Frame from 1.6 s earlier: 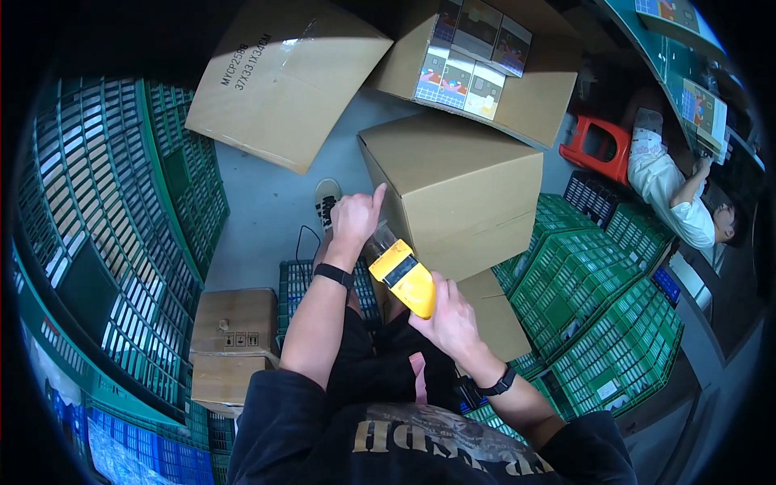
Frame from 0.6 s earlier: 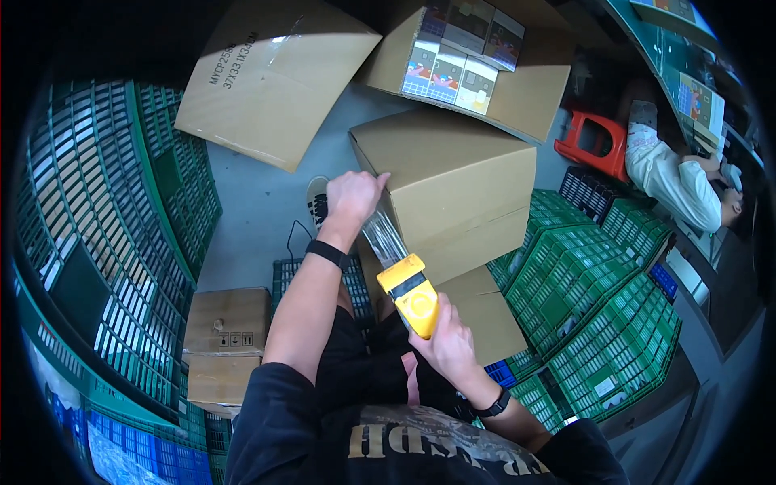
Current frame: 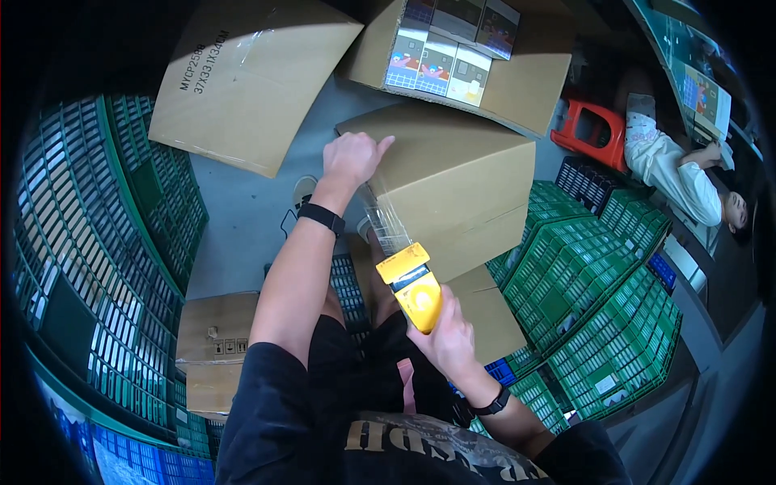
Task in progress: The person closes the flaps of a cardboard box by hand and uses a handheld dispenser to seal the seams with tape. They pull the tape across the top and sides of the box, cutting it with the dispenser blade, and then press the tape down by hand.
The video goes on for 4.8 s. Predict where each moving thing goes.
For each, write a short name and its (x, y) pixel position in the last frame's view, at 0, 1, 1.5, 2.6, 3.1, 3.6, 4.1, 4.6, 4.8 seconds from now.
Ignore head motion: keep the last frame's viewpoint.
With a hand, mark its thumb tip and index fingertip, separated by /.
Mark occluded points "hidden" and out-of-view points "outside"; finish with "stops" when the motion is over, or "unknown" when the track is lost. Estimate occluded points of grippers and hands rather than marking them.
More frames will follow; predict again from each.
yellow tape dispenser: (412, 286) (413, 288) (406, 285) (374, 265) (385, 289) (386, 318) (385, 327) (378, 323) (377, 320)
plain closed cardboard box: (444, 188) (444, 188) (444, 188) (456, 199) (454, 208) (450, 207) (441, 207) (433, 197) (433, 197)
left hand: (393, 138)/(364, 158) (390, 159)/(374, 172) (375, 144)/(358, 153) (431, 158)/(413, 142) (429, 152)/(409, 138) (432, 148)/(410, 134) (429, 142)/(407, 129) (426, 128)/(404, 116) (428, 127)/(404, 118)
right hand: (415, 324)/(444, 288) (414, 327)/(441, 286) (411, 321)/(437, 284) (375, 304)/(403, 283) (390, 318)/(413, 302) (390, 343)/(411, 327) (387, 348)/(407, 332) (378, 343)/(397, 329) (378, 341)/(398, 326)

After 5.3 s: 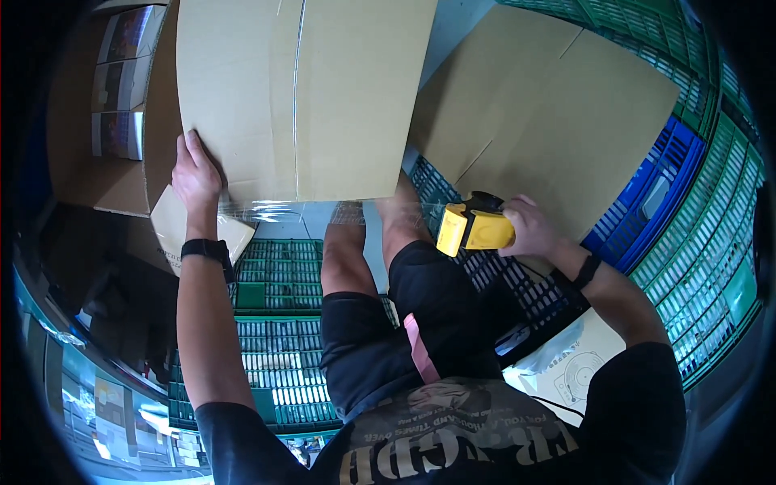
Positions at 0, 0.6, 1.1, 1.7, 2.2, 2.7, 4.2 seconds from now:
yellow tape dispenser: (475, 227) (443, 195) (453, 198) (434, 203) (422, 198) (425, 138) (471, 97)
plain closed cardboard box: (299, 95) (296, 93) (290, 84) (287, 85) (287, 83) (275, 78) (295, 88)
left hand: (189, 134)/(197, 138) (189, 135)/(196, 142) (187, 136)/(194, 145) (188, 138)/(194, 147) (186, 140)/(193, 149) (185, 138)/(173, 133) (269, 208)/(281, 210)
right hand: (498, 244)/(500, 212) (468, 216)/(470, 187) (474, 211)/(474, 185) (460, 232)/(458, 192) (448, 221)/(426, 182) (436, 174)/(440, 132) (476, 124)/(463, 102)

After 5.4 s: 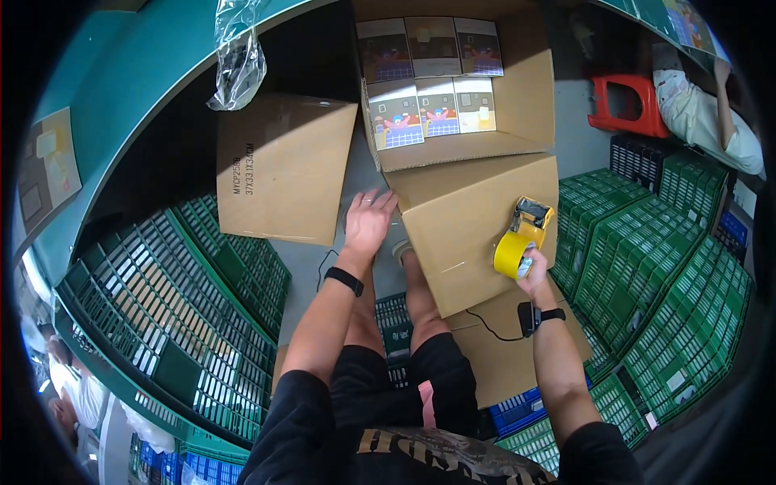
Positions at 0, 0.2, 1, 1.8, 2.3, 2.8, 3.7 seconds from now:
yellow tape dispenser: (521, 240) (521, 239) (526, 239) (528, 237) (534, 237) (529, 232) (528, 225)
plain closed cardboard box: (473, 227) (473, 227) (474, 227) (478, 224) (482, 221) (470, 213) (428, 221)
left hand: (387, 209)/(393, 194) (386, 212)/(390, 197) (422, 223)/(394, 208) (408, 222)/(408, 223) (402, 245)/(392, 232) (420, 203)/(395, 203) (405, 261)/(383, 256)
right hand: (525, 251)/(514, 238) (523, 251)/(512, 237) (528, 250)/(516, 236) (531, 248)/(517, 234) (535, 248)/(522, 235) (531, 244)/(518, 231) (524, 238)/(514, 221)

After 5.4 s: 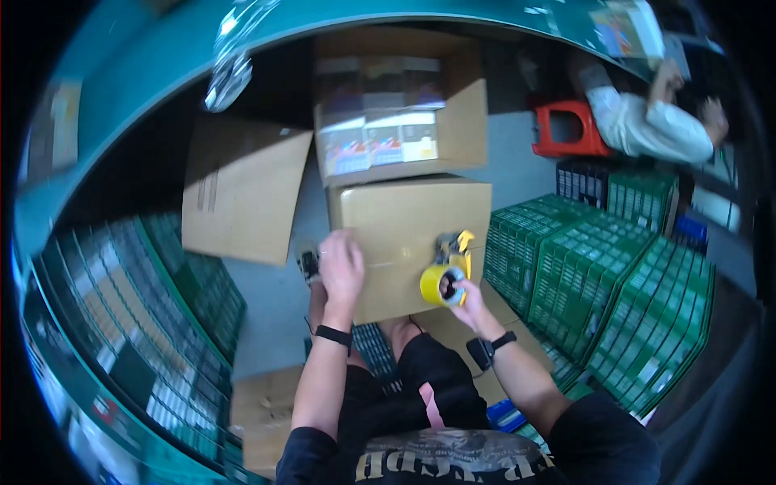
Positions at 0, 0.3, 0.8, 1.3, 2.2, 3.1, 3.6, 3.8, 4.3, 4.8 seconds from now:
yellow tape dispenser: (447, 272) (462, 311) (481, 274) (458, 251) (409, 282) (390, 387) (374, 372) (385, 392) (393, 386) (376, 317)
plain closed cardboard box: (407, 245) (415, 242) (412, 258) (392, 277) (383, 261) stops
left hand: (349, 244)/(331, 230) (402, 229)/(398, 181) (378, 284)/(354, 253) (339, 304)/(326, 295) (366, 272)/(379, 268) (344, 381)/(351, 380) (336, 373)/(346, 370) (333, 399)/(344, 394) (341, 385)/(351, 383) (319, 303)/(327, 302)
right hand: (454, 285)/(445, 280) (458, 321)/(454, 317) (481, 288)/(484, 269) (471, 266)/(464, 239) (424, 292)/(424, 256) (425, 400)/(407, 361) (403, 381)/(379, 361) (413, 382)/(387, 378) (429, 385)/(402, 368) (414, 331)/(388, 295)

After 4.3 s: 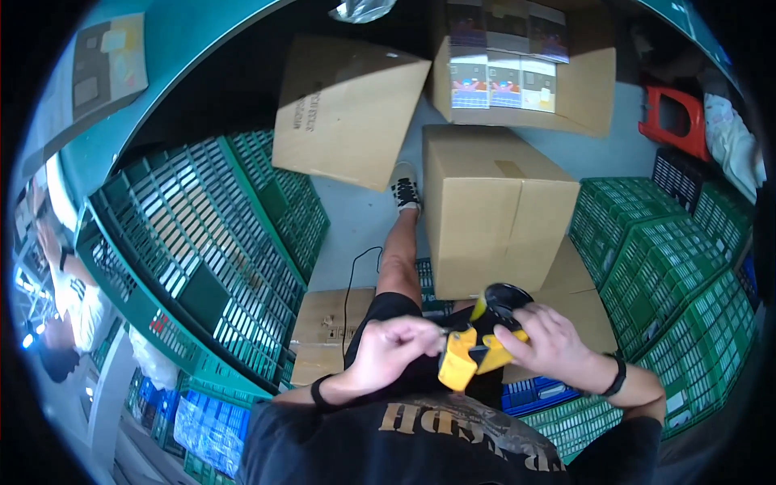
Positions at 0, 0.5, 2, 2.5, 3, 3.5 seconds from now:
yellow tape dispenser: (481, 341) (481, 267) (524, 213) (526, 210) (527, 215) (542, 207)
left hand: (434, 330)/(443, 329) (429, 241)/(436, 241) (416, 172)/(419, 171) (428, 170)/(432, 171) (437, 167)/(440, 167) (427, 165)/(415, 155)
right hand: (512, 347)/(497, 326) (511, 288)/(500, 248) (547, 240)/(537, 198) (548, 235)/(539, 194) (547, 243)/(540, 200) (558, 238)/(553, 195)

